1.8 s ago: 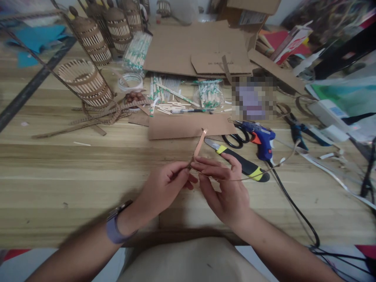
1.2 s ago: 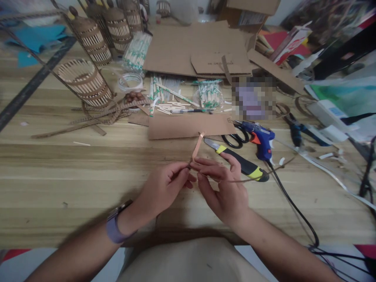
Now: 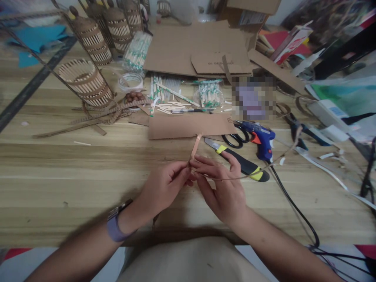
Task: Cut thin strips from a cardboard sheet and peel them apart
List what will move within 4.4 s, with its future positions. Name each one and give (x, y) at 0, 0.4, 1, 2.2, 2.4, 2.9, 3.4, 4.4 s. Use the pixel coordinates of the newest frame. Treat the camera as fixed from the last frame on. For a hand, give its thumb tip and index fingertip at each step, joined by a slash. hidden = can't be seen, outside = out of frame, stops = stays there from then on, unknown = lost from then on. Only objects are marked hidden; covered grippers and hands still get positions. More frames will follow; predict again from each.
thin brown paper liner strip: (243, 177) (247, 181) (250, 181) (254, 169) (259, 172) (260, 170) (255, 167) (266, 178)

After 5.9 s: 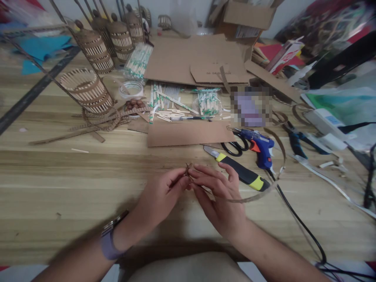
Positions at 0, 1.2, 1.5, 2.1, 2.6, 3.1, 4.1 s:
thin corrugated cardboard strip: (186, 174) (192, 174) (200, 184) (102, 106) hidden hidden hidden
thin brown paper liner strip: (273, 185) (256, 151) (223, 146) (257, 129) (288, 107) hidden hidden
large cardboard sheet: (187, 60) (187, 60) (187, 60) (187, 60) (187, 60) (187, 60) (202, 49)
left hand: (188, 176)/(196, 180) (192, 178)/(192, 187) (193, 189)/(187, 206) (104, 125)/(106, 117) (147, 160)/(149, 152) (156, 173)/(156, 163) (156, 168)/(160, 158)
right hand: (195, 182)/(193, 185) (219, 166)/(215, 169) (215, 162)/(219, 173) (251, 153)/(236, 151) (293, 112)/(296, 115) (227, 86)/(229, 79) (248, 46)/(246, 50)

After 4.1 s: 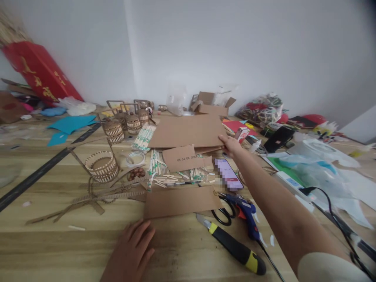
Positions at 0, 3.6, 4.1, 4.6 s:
large cardboard sheet: (188, 132) (164, 250) (166, 248) (166, 248)
black and yellow utility knife: (231, 244) (227, 253) (217, 255) (217, 255)
right hand: (215, 134)/(216, 134) (228, 263)/(219, 241) outside unknown

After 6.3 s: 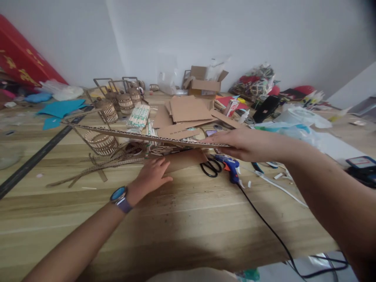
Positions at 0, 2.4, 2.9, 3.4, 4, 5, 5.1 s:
large cardboard sheet: (150, 137) (158, 197) (147, 198) (167, 211) (170, 211) stops
black and yellow utility knife: hidden (201, 195) (191, 204) (208, 230) stops
long rectangular cardboard piece: (182, 161) (165, 144) (165, 144) (165, 144) (171, 154) (172, 133) (172, 132)
small cardboard piece with printed text: (177, 132) (177, 132) (177, 132) (174, 132) (168, 145) (170, 122) (169, 122)
left hand: (169, 176)/(169, 164) (113, 191)/(113, 189) unknown
right hand: (217, 150)/(193, 144) (206, 229)/(194, 206) (199, 219)/(190, 212) (187, 139)/(183, 132) (176, 161)/(177, 147) (178, 130)/(176, 123) (177, 136)/(175, 132)

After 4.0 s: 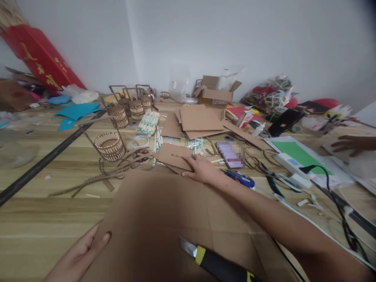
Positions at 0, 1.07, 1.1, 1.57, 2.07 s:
long rectangular cardboard piece: (179, 166) (182, 145) (182, 144) (180, 147) (180, 147)
small cardboard piece with printed text: (176, 156) (179, 132) (179, 132) stops
narrow flat cardboard strip: hidden hidden hidden (169, 170) (168, 160)
right hand: (183, 174)/(185, 158) (188, 141)/(185, 133) (186, 147)/(184, 142) (188, 176)/(186, 169) (198, 158)/(195, 154)

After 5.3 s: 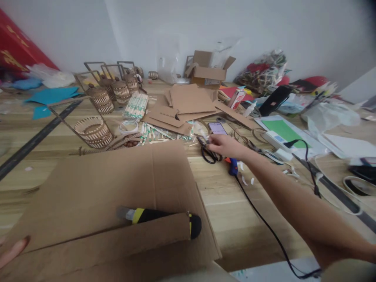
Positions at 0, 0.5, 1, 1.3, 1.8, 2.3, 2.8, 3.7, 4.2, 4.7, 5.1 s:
large cardboard sheet: hidden (160, 181) (168, 177) stops
black and yellow utility knife: (159, 217) (159, 217) (197, 179) (211, 161) (203, 159) stops
narrow flat cardboard strip: (109, 244) (109, 244) (171, 190) (165, 187) (181, 197) (186, 198) (180, 197) stops
black and clear pen: (203, 142) (226, 190) (218, 192) (232, 168) (237, 203) (246, 208) (238, 208) (236, 209) (234, 211) stops
right hand: (206, 147)/(208, 150) (211, 188)/(207, 177) (214, 191)/(210, 184) (222, 168)/(223, 164) (224, 195)/(223, 195) (236, 198)/(231, 202) (229, 201)/(224, 202) (231, 199)/(221, 202) (228, 200)/(219, 200) stops

